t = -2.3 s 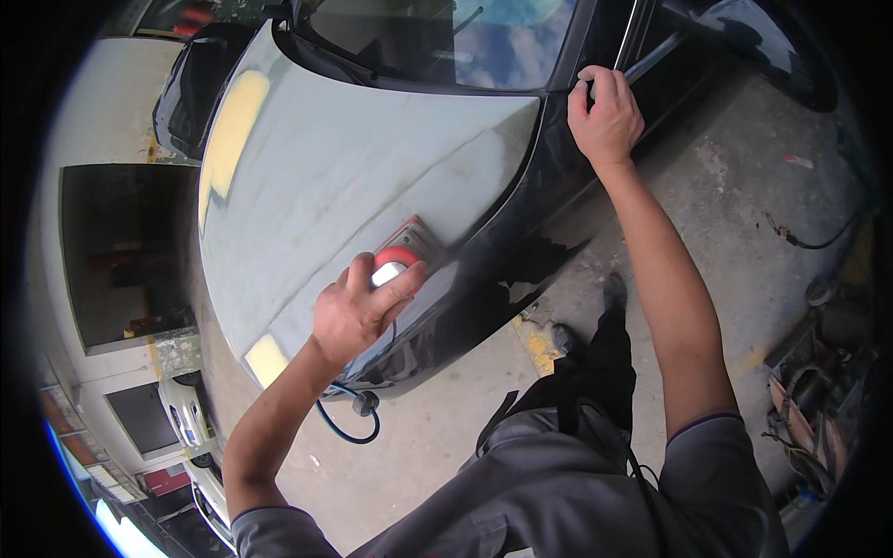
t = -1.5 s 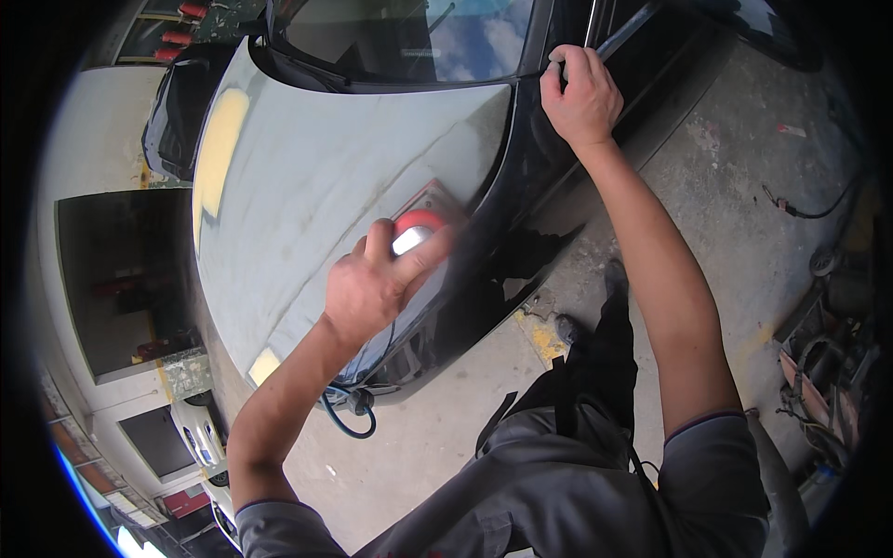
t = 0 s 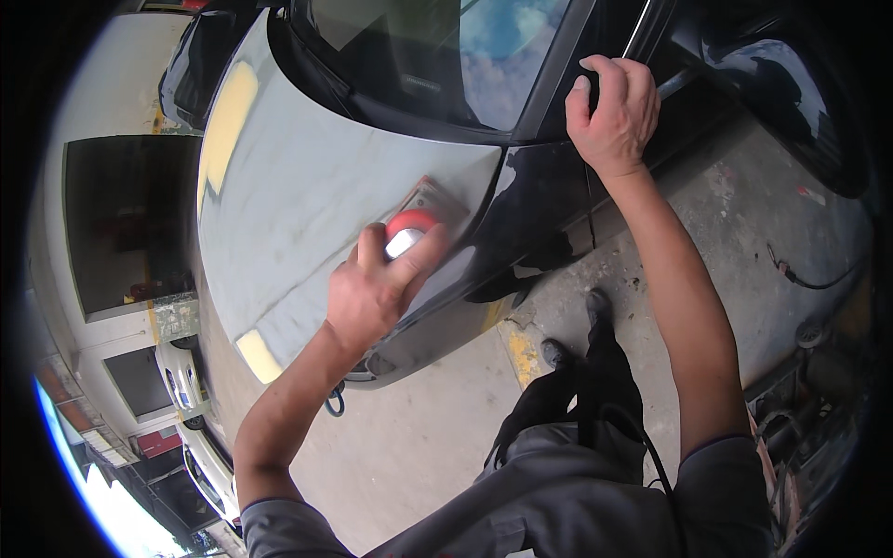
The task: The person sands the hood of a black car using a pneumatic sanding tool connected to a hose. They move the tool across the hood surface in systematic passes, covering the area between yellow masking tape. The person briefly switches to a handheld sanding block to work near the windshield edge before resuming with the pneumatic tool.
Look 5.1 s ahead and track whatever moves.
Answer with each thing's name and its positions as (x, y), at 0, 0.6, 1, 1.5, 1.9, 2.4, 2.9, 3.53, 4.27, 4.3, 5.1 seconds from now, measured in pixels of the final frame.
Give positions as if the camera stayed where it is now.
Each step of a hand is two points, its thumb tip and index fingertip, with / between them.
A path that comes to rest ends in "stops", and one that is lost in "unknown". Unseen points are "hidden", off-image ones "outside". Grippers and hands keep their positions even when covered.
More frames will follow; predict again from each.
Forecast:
red and silver pneumatic sander: (412, 227) (405, 263) (415, 250) (402, 243) (381, 288) (406, 207) (417, 184) (420, 185) (434, 167) (436, 165) (442, 163)
blue air hose: (335, 406) (346, 419) (349, 417) (347, 414) (343, 427) (345, 401) (342, 390) (339, 391) (352, 383) stops
left hand: (418, 266)/(440, 234) (410, 297)/(435, 271) (419, 284)/(446, 258) (408, 286)/(431, 247) (391, 314)/(409, 290) (413, 247)/(436, 211) (423, 230)/(446, 188) (427, 233)/(448, 182) (445, 214)/(464, 160) (447, 212)/(465, 157) (452, 206)/(477, 160)

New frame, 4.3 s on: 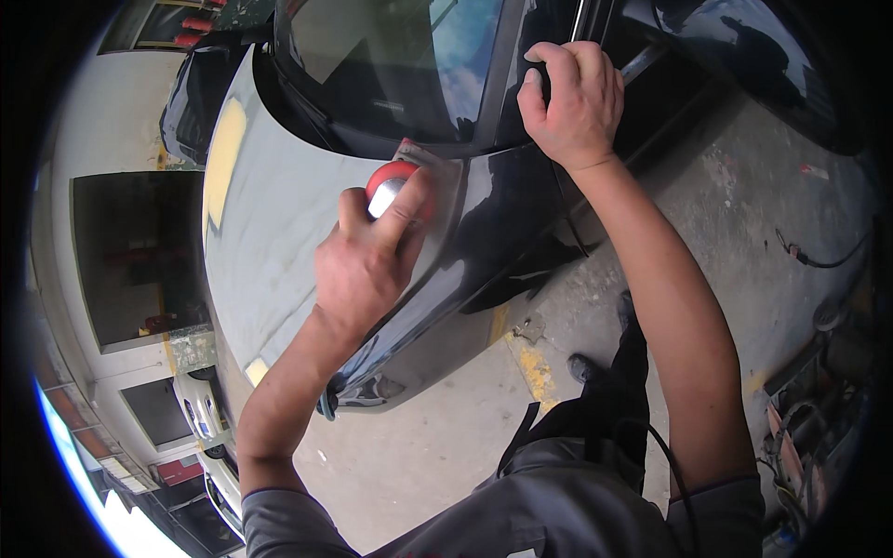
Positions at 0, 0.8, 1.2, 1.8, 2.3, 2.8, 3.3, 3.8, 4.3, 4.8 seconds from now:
red and silver pneumatic sander: (396, 184) (400, 181) (405, 181) (404, 196) (397, 217) (402, 198) (403, 216) (398, 241) (393, 266) (389, 263)
blue air hose: (328, 406) (328, 404) (329, 404) (331, 411) (330, 417) (330, 410) (333, 417) (332, 426) hidden hidden
left hand: (415, 231)/(422, 172) (417, 225)/(434, 174) (423, 227)/(431, 169) (420, 241)/(432, 184) (412, 259)/(423, 209) (416, 238)/(435, 192) (417, 259)/(429, 207) (412, 281)/(426, 232) (407, 301)/(419, 259) (407, 296)/(418, 260)

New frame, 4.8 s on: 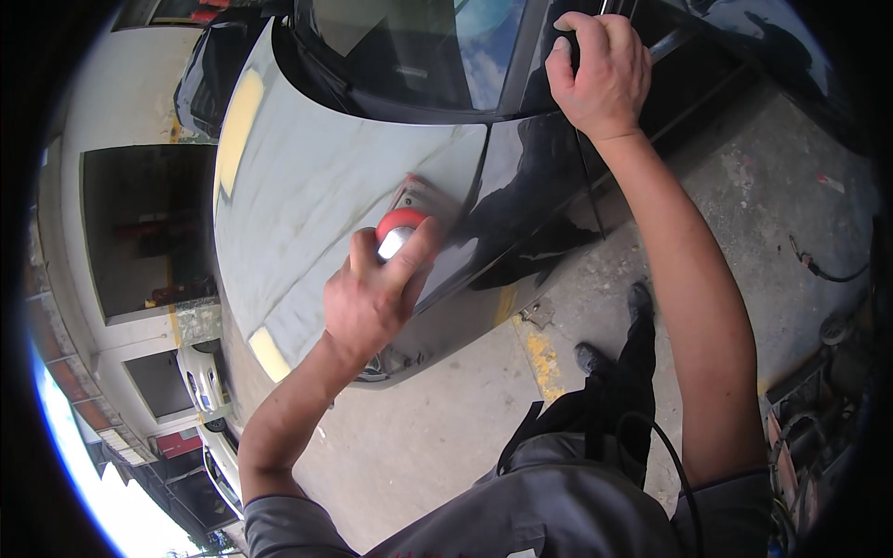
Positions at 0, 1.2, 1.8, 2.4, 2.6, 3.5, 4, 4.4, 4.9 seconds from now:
red and silver pneumatic sander: (403, 227) (397, 172) (400, 232) (345, 218) (369, 247) (385, 191) (282, 294) (256, 328) (305, 287)
blue air hose: hidden hidden (309, 398) (300, 405) (300, 411) (263, 386) (269, 401) (319, 436) (282, 419)
left hand: (420, 263)/(434, 225) (413, 223)/(425, 169) (405, 267)/(422, 229) (371, 255)/(370, 219) (382, 276)/(383, 244) (403, 233)/(400, 183) (299, 308)/(275, 282) (265, 329)/(244, 316) (329, 301)/(305, 273)
right hand: (558, 40)/(560, 23) (556, 43)/(556, 22) (558, 41)/(558, 22) (567, 40)/(566, 20) (569, 39)/(569, 19) (581, 41)/(583, 23) (593, 38)/(596, 18) (686, 248)/(699, 228) (619, 322)/(622, 310)

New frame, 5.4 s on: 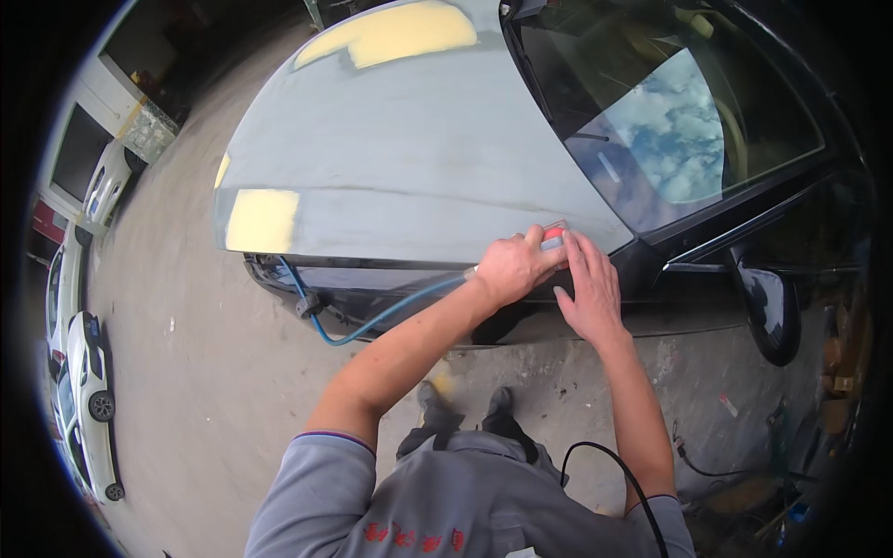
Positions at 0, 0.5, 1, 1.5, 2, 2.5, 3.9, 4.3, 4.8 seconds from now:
red and silver pneumatic sander: (550, 240) (468, 230) (397, 222) (477, 223) (366, 225) (307, 234) (470, 226) (499, 329) (551, 422)
blue air hose: (366, 328) (325, 316) (289, 301) (338, 290) (261, 271) (234, 277) (328, 243) (367, 264) (450, 280)
left hand: (550, 269)/(566, 244) (467, 255)/(470, 214) (399, 243)/(391, 197) (324, 338)/(321, 331) (271, 329)/(278, 330) (258, 339)/(266, 338) (310, 319)/(314, 317) (316, 322)/(319, 315) (394, 313)/(388, 305)
right hand: (563, 292)/(572, 238) (479, 249)/(460, 184) (411, 239)/(384, 188) (480, 242)/(482, 209) (371, 244)/(376, 216) (317, 248)/(317, 222) (469, 249)/(481, 214) (493, 347)/(498, 304) (538, 443)/(575, 402)

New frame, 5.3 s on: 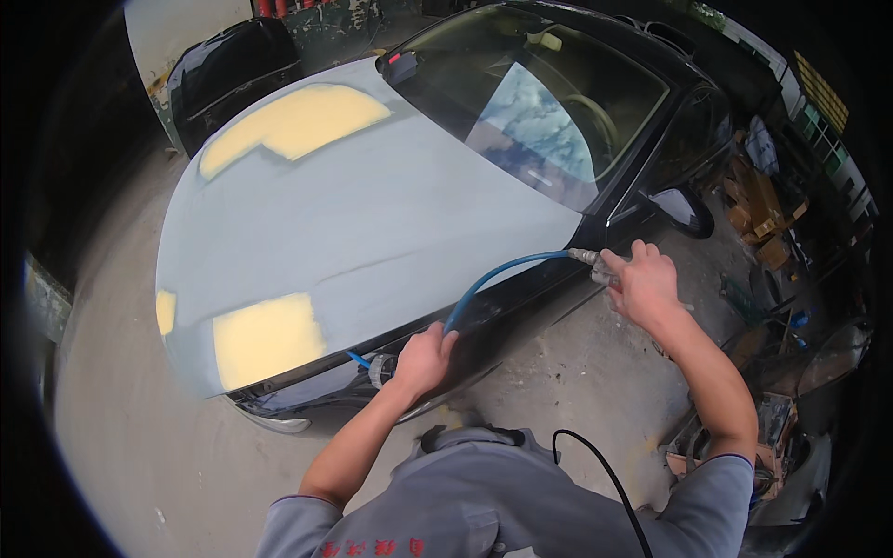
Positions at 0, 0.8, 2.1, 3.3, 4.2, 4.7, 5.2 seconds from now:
red and silver pneumatic sander: (613, 272) (454, 337) (301, 482) (215, 394) (169, 420) (170, 372) (182, 374)
blue air hose: (474, 286) (317, 361) (208, 435) (155, 381) (177, 418) (170, 384) hidden
left hand: (454, 334)/(440, 342) (335, 426)/(338, 429) (217, 485)/(226, 487) (159, 427)/(168, 424) (169, 432)/(176, 426) (164, 402)/(173, 402) (156, 362)/(164, 356)
right hand: (613, 290)/(606, 255) (467, 344)/(441, 304) (307, 491)/(291, 454) (218, 400)/(203, 362) (177, 435)/(163, 412) (165, 387)/(162, 368) (182, 378)/(184, 370)

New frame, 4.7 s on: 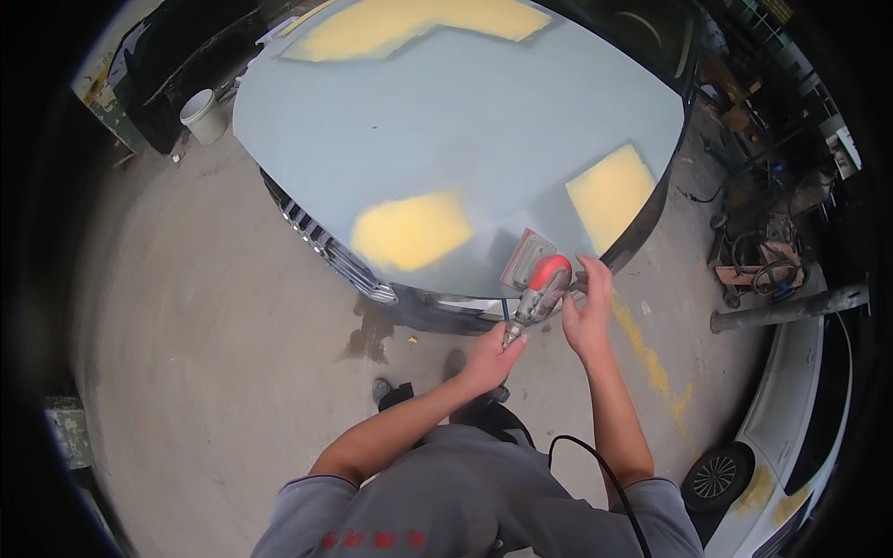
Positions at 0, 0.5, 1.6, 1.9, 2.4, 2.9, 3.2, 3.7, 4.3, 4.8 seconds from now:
red and silver pneumatic sander: (541, 276) (557, 267) (556, 218) (554, 217) (537, 224) (539, 239) (550, 210) (526, 221) (553, 189) (505, 226)
blue air hose: (505, 312) hidden (598, 324) (612, 302) (590, 320) (586, 319) (599, 311) (585, 277) (569, 283) (555, 289)
left hand: (526, 338)/(517, 335) (472, 296)/(480, 280) (400, 137)/(399, 120) stops
right hand: (562, 295)/(569, 262) (548, 278)/(576, 252) (552, 219)/(566, 213) (550, 215)/(563, 211) (538, 224)/(546, 227) (539, 233)/(548, 237) (551, 208)/(563, 204) (515, 231)/(533, 212) (543, 197)/(561, 181) (494, 232)/(513, 219)

